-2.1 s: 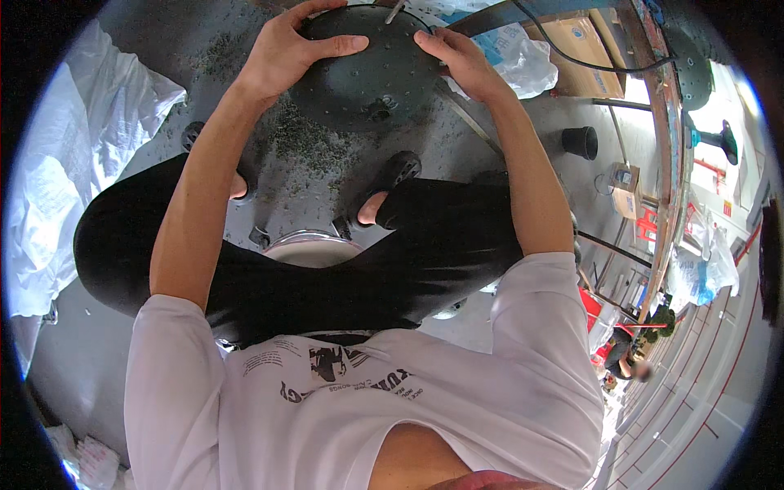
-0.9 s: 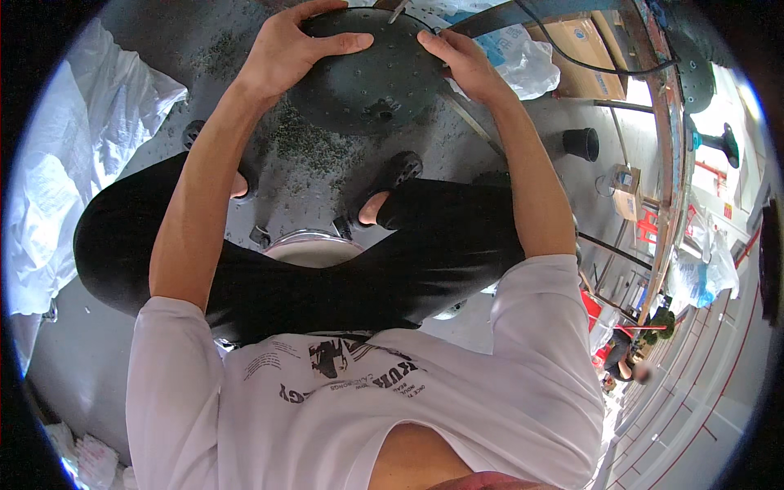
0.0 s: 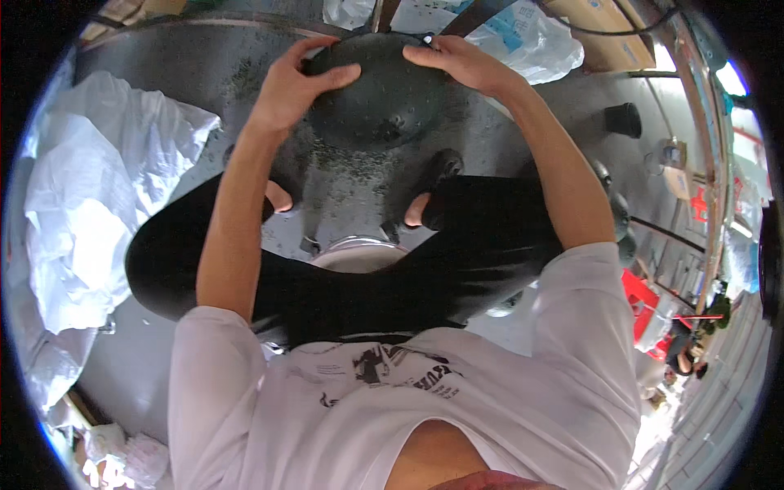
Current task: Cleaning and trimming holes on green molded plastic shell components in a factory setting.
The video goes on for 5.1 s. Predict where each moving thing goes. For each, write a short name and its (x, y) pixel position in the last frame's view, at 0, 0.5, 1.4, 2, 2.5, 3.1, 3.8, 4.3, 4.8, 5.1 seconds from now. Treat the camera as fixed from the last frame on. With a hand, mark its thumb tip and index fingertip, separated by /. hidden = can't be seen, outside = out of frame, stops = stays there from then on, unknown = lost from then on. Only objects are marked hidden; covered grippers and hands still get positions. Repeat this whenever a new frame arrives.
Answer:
dark green plastic dome shell: (376, 91) (366, 97) (377, 94) (375, 86) (391, 91) (442, 99) (456, 139) (460, 146) (473, 158) (475, 163)
left hand: (357, 71)/(337, 42) (344, 106)/(340, 63) (327, 92)/(332, 69) (313, 83)/(322, 62) (335, 83)/(328, 62) (380, 104)/(379, 69) (384, 98)/(391, 83) (391, 93)/(395, 88) (398, 156)/(407, 98) (411, 193)/(417, 106)
right hand: (404, 56)/(418, 54) (397, 79)/(413, 57) (405, 70)/(404, 48) (420, 52)/(407, 49) (445, 74)/(426, 54) (503, 79)/(501, 72) (523, 123)/(508, 91) (511, 171)/(507, 101) (533, 189)/(519, 101) (538, 191)/(526, 105)

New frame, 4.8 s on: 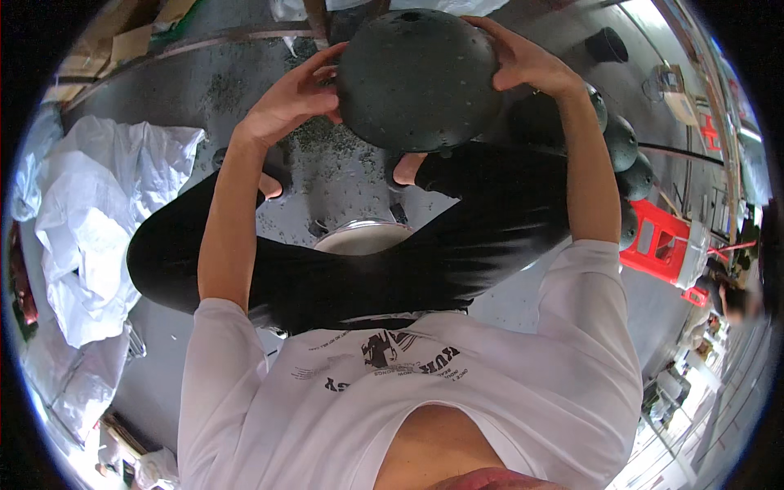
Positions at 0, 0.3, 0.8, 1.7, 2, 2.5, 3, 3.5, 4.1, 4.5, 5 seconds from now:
dark green plastic dome shell: (419, 81) (423, 85) (404, 93) (400, 98) (391, 92) (387, 95) (383, 82) (374, 69) (364, 69) stops
left hand: (334, 94)/(342, 49) (357, 125)/(354, 53) (347, 135)/(334, 62) (352, 152)/(326, 57) (351, 158)/(321, 55) (345, 158)/(313, 59) (343, 146)/(307, 52) (333, 132)/(293, 51) unknown
right hand: (491, 92)/(457, 22) (496, 94)/(467, 25) (470, 108)/(447, 33) (481, 120)/(446, 27) (475, 123)/(435, 21) (465, 124)/(427, 23) (457, 122)/(423, 19) (448, 106)/(417, 15) (442, 99)/(413, 16) stops

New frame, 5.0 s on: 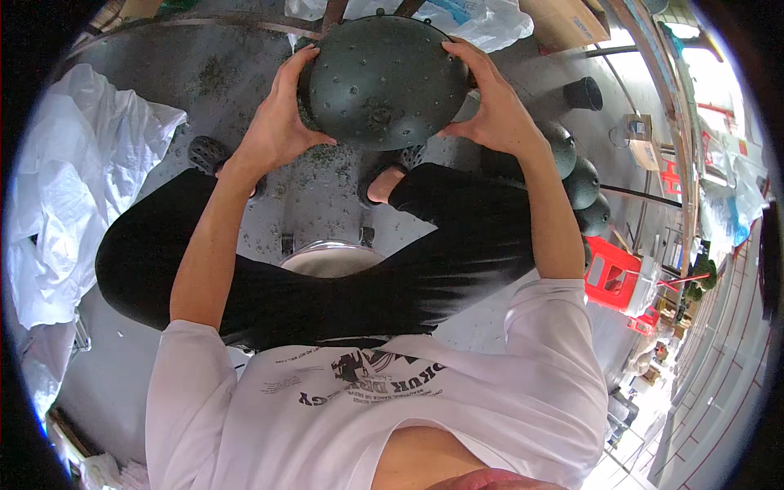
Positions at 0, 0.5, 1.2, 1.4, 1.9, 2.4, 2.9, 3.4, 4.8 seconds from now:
dark green plastic dome shell: (386, 83) (384, 77) (382, 84) (380, 79) (366, 86) (348, 68) (322, 59) stops
left hand: (328, 134)/(313, 47) (327, 126)/(309, 47) (332, 138)/(316, 47) (339, 127)/(315, 44) (336, 106)/(311, 47) (331, 73)/(304, 34) (289, 46)/(273, 26) (298, 37)/(281, 21) (292, 36)/(278, 18)
right hand: (446, 126)/(445, 44) (446, 120)/(445, 44) (440, 126)/(443, 45) (436, 124)/(438, 43) (427, 125)/(423, 42) (375, 66)/(396, 17) (344, 46)/(358, 8) (351, 29)/(364, 5) (351, 21)/(366, 3)

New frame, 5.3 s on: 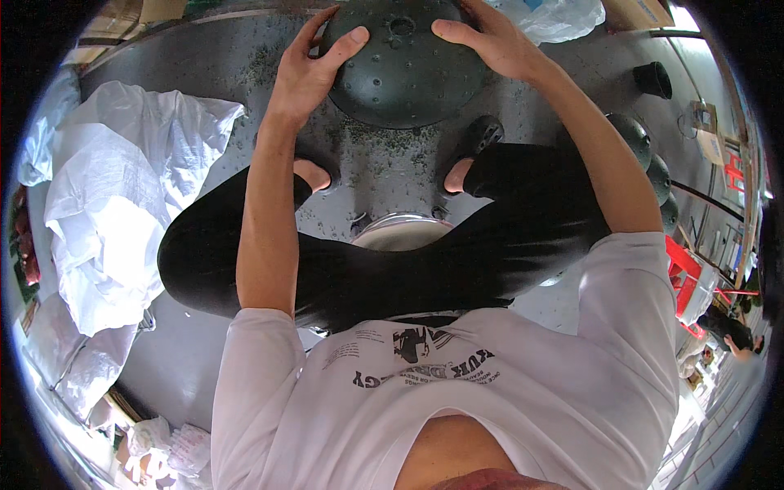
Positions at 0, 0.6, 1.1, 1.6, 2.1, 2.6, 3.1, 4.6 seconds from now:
dark green plastic dome shell: (405, 59) (404, 57) (404, 56) (406, 54) (404, 57) (400, 36) (409, 62) (417, 60)
left hand: (366, 23)/(337, 10) (364, 36)/(335, 12) (368, 39)/(336, 14) (369, 36)/(336, 12) (367, 38)/(330, 13) (356, 8)/outside (373, 52)/(342, 29) (386, 62)/(347, 37)

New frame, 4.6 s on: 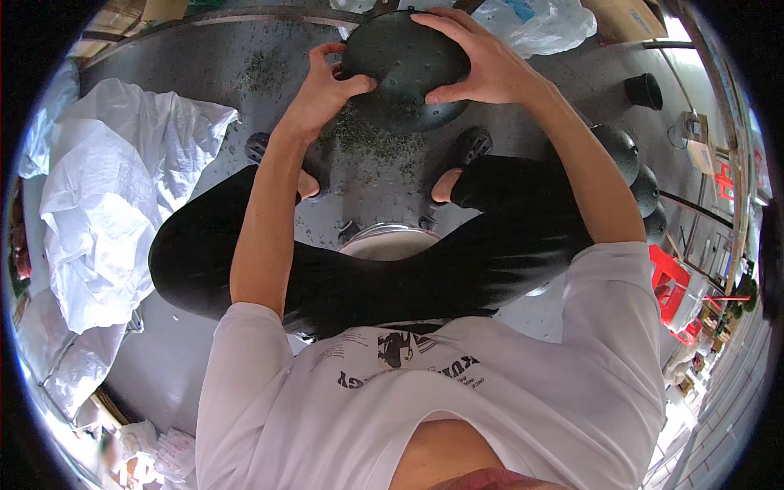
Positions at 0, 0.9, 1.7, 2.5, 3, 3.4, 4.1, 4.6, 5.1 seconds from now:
dark green plastic dome shell: (407, 71) (406, 67) (404, 65) (394, 54) stops
left hand: (377, 72)/(340, 47) (374, 65)/(336, 41) (371, 52)/(335, 46) (340, 56)/(322, 52) (359, 62)/(324, 43) (357, 57)/(315, 41) (364, 53)/(324, 29) stops
right hand: (430, 100)/(416, 12) (429, 97)/(415, 6) (426, 84)/outside (422, 64)/outside (418, 72)/outside (414, 55)/outside unknown

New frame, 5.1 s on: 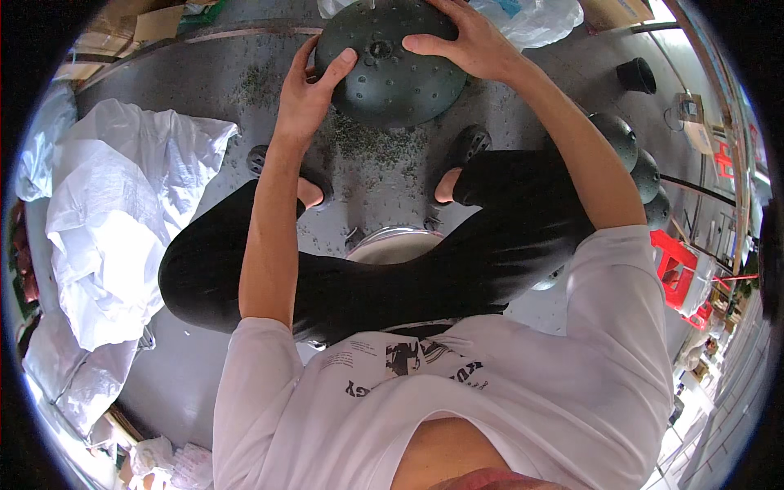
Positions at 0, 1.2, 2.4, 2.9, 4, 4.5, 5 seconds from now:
left hand: (357, 55)/(318, 39) (353, 51)/(316, 45) (330, 45)/(325, 63) (356, 51)/(317, 68) (320, 53)/(316, 56) (354, 69)/(308, 54) (357, 68)/(310, 47)
right hand: (403, 45)/outside (399, 36)/(424, 2) (411, 69)/(427, 13) (411, 93)/(421, 17) (412, 74)/(423, 6) (415, 72)/(429, 1) unknown

